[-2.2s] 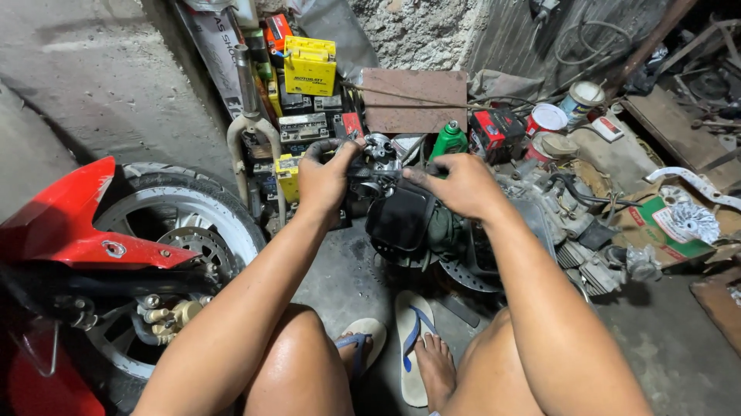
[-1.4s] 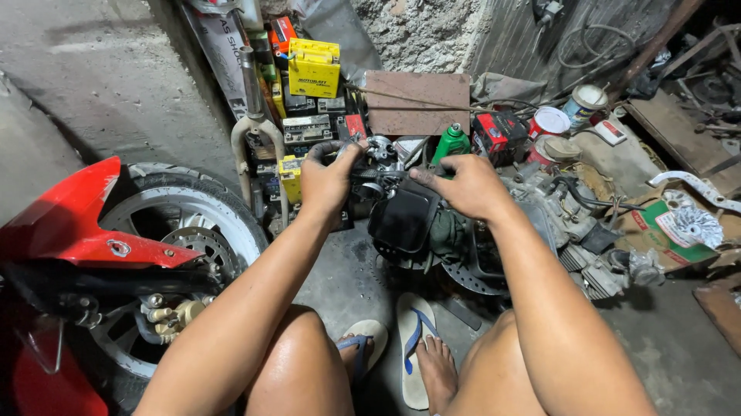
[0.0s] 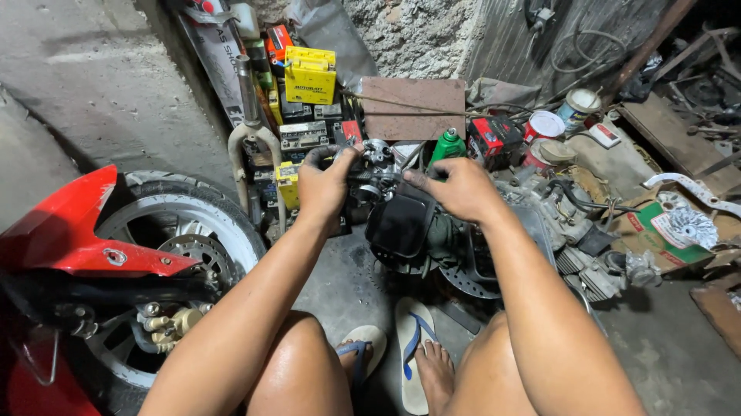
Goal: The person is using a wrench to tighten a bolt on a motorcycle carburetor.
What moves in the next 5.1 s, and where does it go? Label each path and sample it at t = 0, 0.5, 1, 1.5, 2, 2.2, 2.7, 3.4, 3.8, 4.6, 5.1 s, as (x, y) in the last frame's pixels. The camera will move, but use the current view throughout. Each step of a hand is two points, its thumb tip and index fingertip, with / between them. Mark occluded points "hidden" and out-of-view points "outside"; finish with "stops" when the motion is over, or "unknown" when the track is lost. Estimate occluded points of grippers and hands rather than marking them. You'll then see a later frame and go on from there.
small black brush: (386, 177) (384, 175) (387, 174) (387, 174) (393, 168) (396, 165) (392, 166) (394, 165) (397, 163) (388, 168) (387, 168)

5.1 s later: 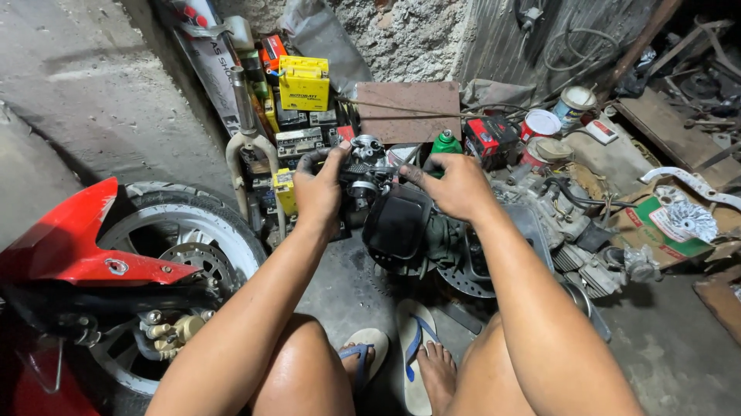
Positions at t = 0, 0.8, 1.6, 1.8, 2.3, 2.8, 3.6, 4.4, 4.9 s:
silver metal carburetor: (364, 168) (363, 167) (362, 169) (361, 171) (359, 172) (359, 167) (359, 157) (355, 154) (353, 150)
small black brush: (381, 171) (380, 171) (379, 174) (379, 174) (377, 174) (380, 169) (394, 163) stops
left hand: (346, 143)/(333, 153) (347, 142)/(333, 152) (348, 144)/(334, 153) (347, 146)/(333, 154) (341, 148)/(326, 157) (341, 141)/(329, 154) (337, 140)/(326, 152) (336, 138)/(322, 149) (330, 137)/(312, 145)

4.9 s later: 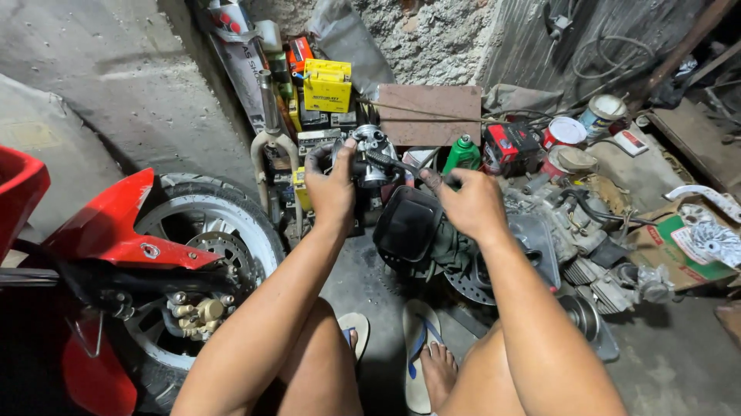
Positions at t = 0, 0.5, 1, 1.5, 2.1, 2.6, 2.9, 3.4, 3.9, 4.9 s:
silver metal carburetor: (367, 156) (365, 149) (359, 164) (362, 169) (354, 168) (358, 170) (366, 170) stops
small black brush: (402, 166) (412, 169) (400, 181) (390, 181) (384, 185) (382, 184) (386, 188) (405, 178) (397, 182) (392, 184)
left hand: (346, 143)/(329, 149) (344, 137)/(329, 145) (342, 150)/(325, 155) (344, 151)/(329, 156) (341, 154)/(322, 159) (339, 151)/(323, 158) (354, 152)/(335, 157) (364, 148)/(342, 154) (370, 150)/(346, 154) (361, 148)/(339, 154)
right hand: (425, 175)/(442, 196) (432, 183)/(455, 192) (425, 181)/(448, 191) (412, 184)/(434, 195) (410, 186)/(430, 192) (410, 185)/(423, 192) (406, 189)/(429, 196) (431, 183)/(449, 194) (419, 186)/(440, 197) (418, 185)/(437, 194)

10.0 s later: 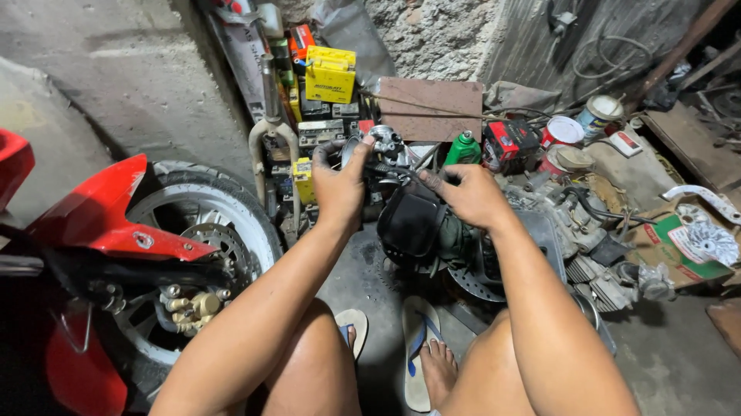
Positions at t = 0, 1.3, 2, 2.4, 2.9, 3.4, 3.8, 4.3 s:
right hand: (422, 176)/(438, 195) (422, 175)/(442, 192) (419, 177)/(438, 196) (411, 177)/(429, 199) (407, 179)/(422, 205) (412, 174)/(429, 201) (409, 172)/(430, 200) (420, 173)/(442, 199)

